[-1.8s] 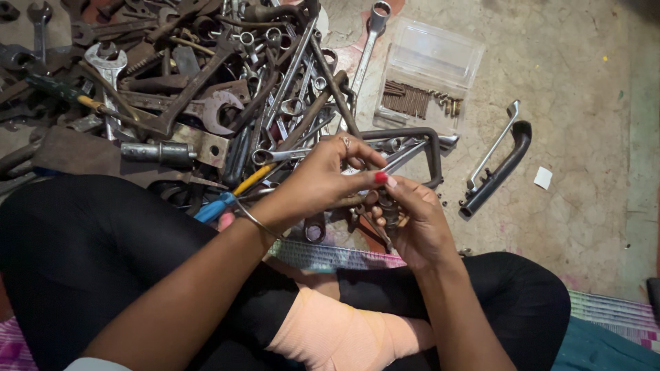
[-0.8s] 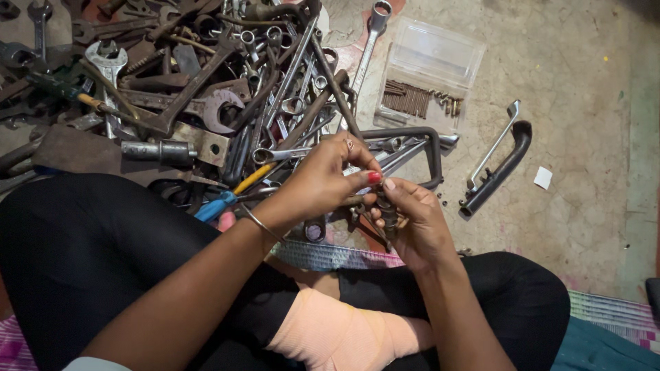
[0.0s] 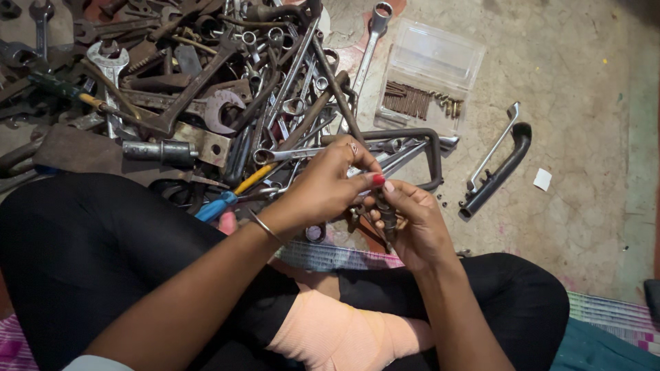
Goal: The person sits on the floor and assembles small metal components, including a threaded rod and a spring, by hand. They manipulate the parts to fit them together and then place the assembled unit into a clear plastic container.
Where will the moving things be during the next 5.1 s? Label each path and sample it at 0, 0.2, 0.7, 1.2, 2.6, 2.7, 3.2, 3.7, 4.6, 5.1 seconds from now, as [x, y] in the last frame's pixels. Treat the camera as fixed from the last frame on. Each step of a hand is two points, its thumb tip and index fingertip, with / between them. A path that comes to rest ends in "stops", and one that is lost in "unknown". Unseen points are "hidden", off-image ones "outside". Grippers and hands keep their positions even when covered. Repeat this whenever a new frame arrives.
long thin bolt: [388, 221] [389, 221] [393, 220] [418, 195] [416, 182] [417, 185] [416, 180] [416, 180] stops
bunch of nuts and washers: [387, 213] [389, 214] [394, 213] [421, 194] [419, 177] [423, 180] [422, 177] [423, 177] [423, 181] [419, 188]
tiny end nut: hidden hidden hidden hidden [442, 182] [441, 186] [443, 180] [442, 183] [484, 192] hidden
left hand: [379, 179]/[374, 179] [380, 177]/[380, 175] [379, 173]/[376, 161] [401, 215]/[401, 221] [377, 182]/[386, 180] [377, 185]/[389, 181] [376, 180]/[384, 178] stops
right hand: [389, 186]/[376, 187] [391, 184]/[376, 185] [398, 183]/[387, 183] [442, 165]/[428, 160] [444, 194]/[455, 168] [443, 183]/[444, 176] [451, 187]/[455, 167] [444, 194]/[446, 175] [489, 199]/[493, 187] [441, 189]/[431, 191]

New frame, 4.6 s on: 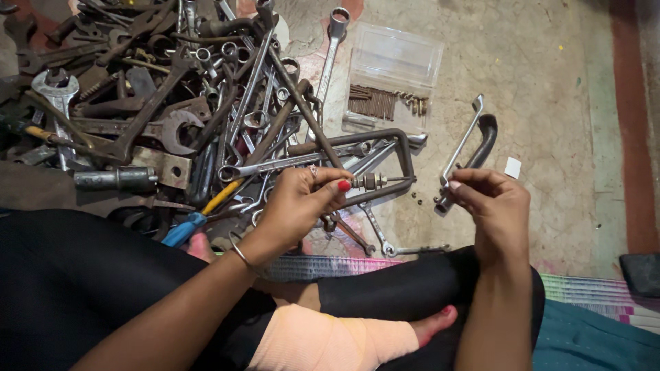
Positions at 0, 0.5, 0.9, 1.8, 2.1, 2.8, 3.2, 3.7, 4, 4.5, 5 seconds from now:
long thin bolt: [384, 180] [379, 182] [343, 204] [345, 210] [451, 177] [449, 176] [466, 220] stops
bunch of nuts and washers: [367, 181] [363, 184] [338, 211] [333, 224] [340, 232] [360, 192] [370, 177] [415, 208] stops
left hand: [343, 184]/[352, 181] [342, 183]/[347, 180] [345, 174]/[357, 171] [346, 197]/[355, 215] [353, 205]/[362, 224] [365, 174]/[370, 178] [357, 170]/[367, 155] [306, 162]/[315, 147] [299, 138]/[302, 125] [387, 220]/[398, 176] [387, 191]/[390, 151]
right hand: [455, 187]/[458, 175] [406, 184]/[398, 186] [355, 201]/[345, 199] [363, 189]/[357, 195] [483, 175]/[476, 176] [453, 164]/[450, 169] [443, 153]/[442, 156] [423, 173]/[429, 168] [418, 191]/[417, 184] [434, 187]/[439, 188] [455, 183]/[457, 187]

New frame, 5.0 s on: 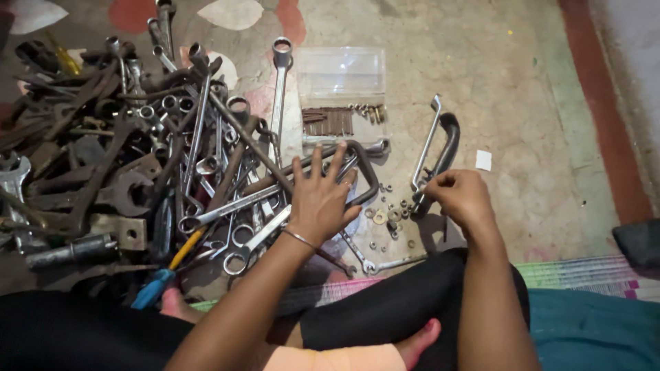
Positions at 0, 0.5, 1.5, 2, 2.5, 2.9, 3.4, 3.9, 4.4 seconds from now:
flat silver washer: hidden [413, 165] [337, 114] stops
steel hex nut: hidden hidden hidden hidden hidden [385, 136] [372, 123] [360, 122] [360, 120]
left hand: [358, 211]/[353, 170] [341, 174]/[332, 150] [313, 160]/[305, 117] [311, 163]/[304, 126] [313, 163]/[305, 129] [314, 161]/[309, 130] stops
right hand: [427, 189]/[430, 191] [416, 170]/[421, 173] [339, 114]/[345, 118] [407, 172]/[414, 170] [399, 194]/[404, 189] [387, 140]/[393, 135] [373, 130]/[372, 120] [378, 140]/[360, 125] [379, 140]/[362, 124]

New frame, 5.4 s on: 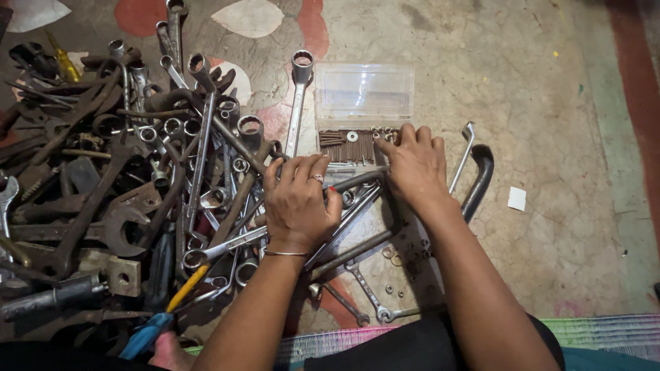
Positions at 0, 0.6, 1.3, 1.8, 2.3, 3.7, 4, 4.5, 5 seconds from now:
steel hex nut: hidden hidden [402, 153] [383, 151] [376, 144] [385, 137] stops
steel hex nut: hidden hidden hidden hidden hidden hidden hidden [400, 155] [384, 144]
right hand: [397, 163]/[377, 142] [422, 242]/[433, 236] [404, 159]/[406, 152] [404, 168]/[388, 152] [395, 167]/[378, 148] [435, 246]/[443, 239] [425, 242]/[435, 235] [400, 159]/[404, 154] [390, 153]/[389, 141]

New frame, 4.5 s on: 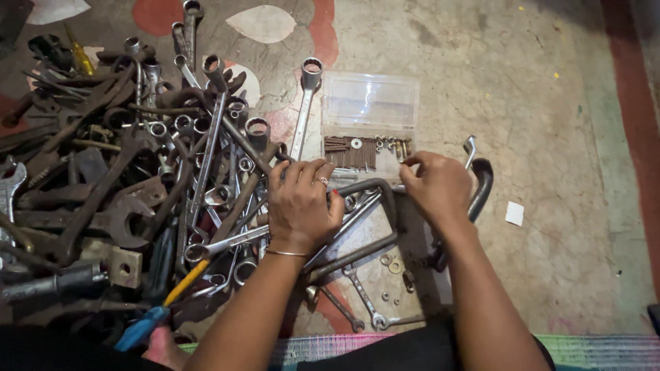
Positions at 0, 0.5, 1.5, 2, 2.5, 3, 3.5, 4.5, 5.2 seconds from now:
steel hex nut: [403, 164] [387, 153] [388, 149] [382, 151] [376, 152] stops
black phone: [655, 317] [655, 317] [655, 317] [655, 317] [655, 317] outside outside outside outside
right hand: [403, 168]/[407, 163] [393, 162]/[393, 150] [405, 164]/[388, 150] [410, 154]/[415, 135] [653, 261]/outside [658, 275]/outside outside outside [427, 272]/[432, 260]

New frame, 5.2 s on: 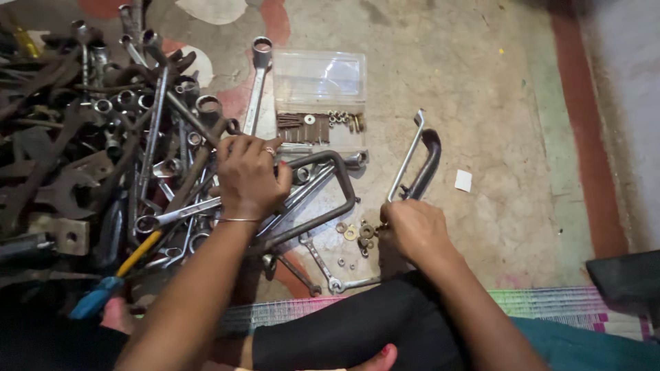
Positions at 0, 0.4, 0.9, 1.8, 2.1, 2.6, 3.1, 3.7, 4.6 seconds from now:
steel hex nut: hidden [378, 201] [343, 126] stops
black phone: [626, 280] [626, 280] [626, 280] [626, 280] [626, 280] [626, 280] [642, 278] [641, 274] hidden
right hand: [385, 234]/[390, 223] [380, 209]/[387, 200] [346, 134]/[352, 126] [343, 134]/[343, 126] [379, 121]/[378, 108] [597, 233]/[657, 285] [640, 249]/outside [644, 251]/[649, 280] [615, 245]/[642, 260]

